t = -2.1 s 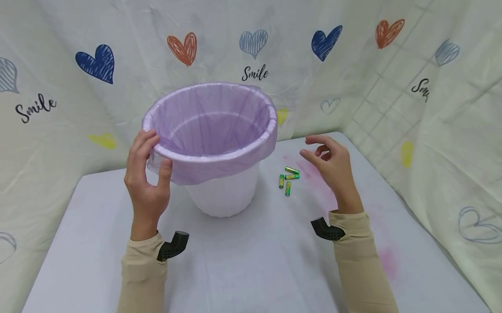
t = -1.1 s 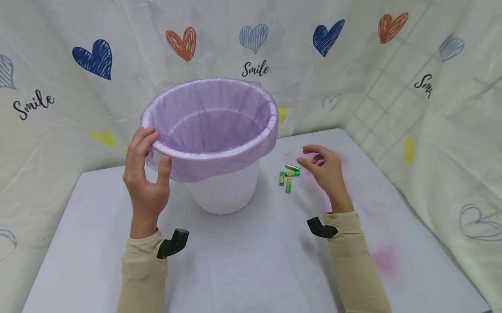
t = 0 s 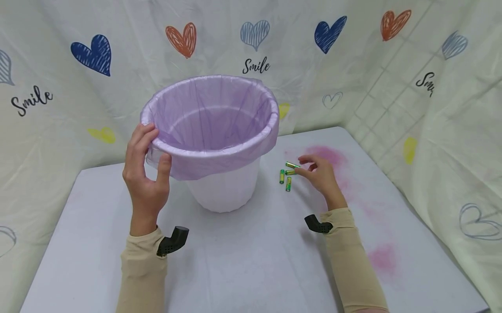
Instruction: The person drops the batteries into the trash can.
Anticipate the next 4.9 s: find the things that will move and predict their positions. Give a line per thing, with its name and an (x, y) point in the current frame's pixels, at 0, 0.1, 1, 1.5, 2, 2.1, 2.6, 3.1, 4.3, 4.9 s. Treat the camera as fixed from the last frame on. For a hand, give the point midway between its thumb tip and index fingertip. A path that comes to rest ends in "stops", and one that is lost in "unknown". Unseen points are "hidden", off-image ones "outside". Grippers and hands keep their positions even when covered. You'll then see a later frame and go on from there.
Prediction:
green and yellow battery: (289, 183) (289, 183) (289, 183) (289, 183) (288, 183) (288, 183) (287, 181) (287, 178) (287, 168) (290, 161)
right hand: (304, 165) (303, 167) (298, 183) (295, 185) (294, 185) (295, 185) (293, 184) (294, 181) (293, 170) (295, 162)

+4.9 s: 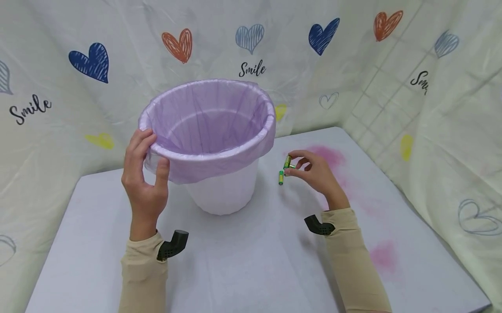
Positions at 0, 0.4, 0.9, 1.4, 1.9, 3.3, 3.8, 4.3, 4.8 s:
green and yellow battery: (287, 162) (289, 158) (289, 153) (290, 149) (289, 144) (286, 134) (282, 129) (279, 127) (273, 125)
right hand: (293, 163) (295, 159) (297, 154) (297, 151) (297, 146) (294, 135) (291, 131) (287, 129) (280, 127)

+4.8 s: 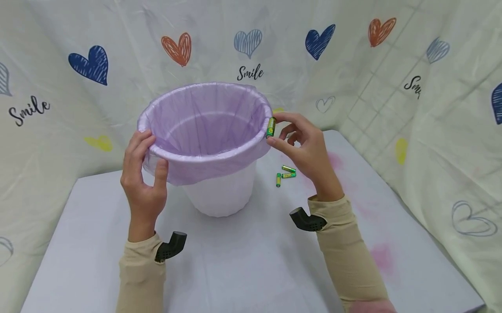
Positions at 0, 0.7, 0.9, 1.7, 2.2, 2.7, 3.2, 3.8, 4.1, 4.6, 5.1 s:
green and yellow battery: (271, 127) (263, 125) (259, 127) hidden hidden hidden hidden hidden hidden hidden hidden
right hand: (277, 129) (270, 126) (270, 128) (284, 134) (290, 141) (291, 147) (291, 152) (296, 155) (294, 157) (292, 161) (290, 164)

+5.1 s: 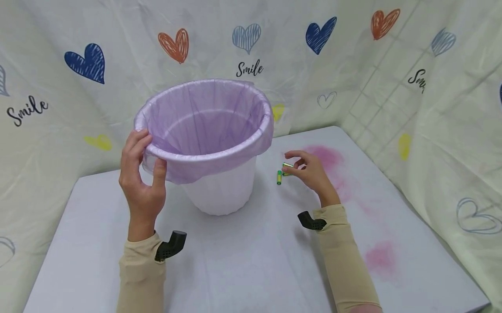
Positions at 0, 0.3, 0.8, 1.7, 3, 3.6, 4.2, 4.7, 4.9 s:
green and yellow battery: (279, 177) (279, 177) (279, 177) (279, 177) (277, 172) (278, 166) (280, 160) (281, 155) (282, 153)
right hand: (290, 162) (289, 166) (289, 172) (285, 178) (284, 172) (285, 167) (287, 161) (288, 157) (289, 156)

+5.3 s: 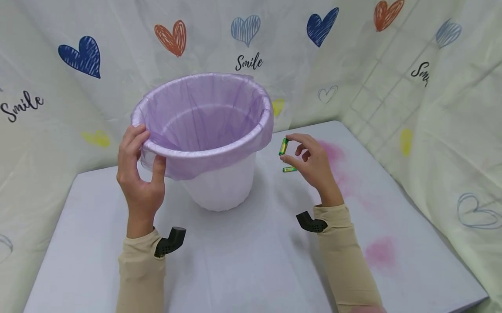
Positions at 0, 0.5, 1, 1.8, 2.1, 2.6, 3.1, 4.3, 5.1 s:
green and yellow battery: (283, 147) (286, 141) (289, 130) (273, 122) (267, 123) (264, 120) (254, 124) hidden hidden
right hand: (291, 148) (294, 142) (299, 133) (283, 125) (277, 124) (272, 122) (269, 121) (288, 130) (296, 138)

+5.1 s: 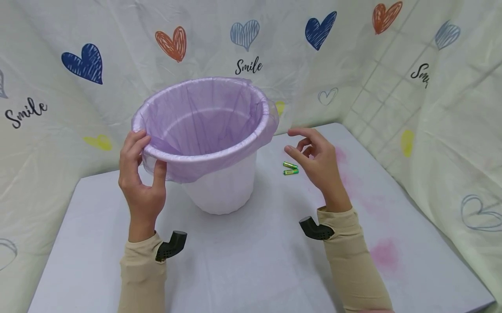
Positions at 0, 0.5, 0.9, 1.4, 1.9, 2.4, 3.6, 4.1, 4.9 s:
right hand: (295, 140) (297, 146) (299, 148) (298, 149) (298, 152) (297, 157) (299, 165) (298, 170) (299, 169)

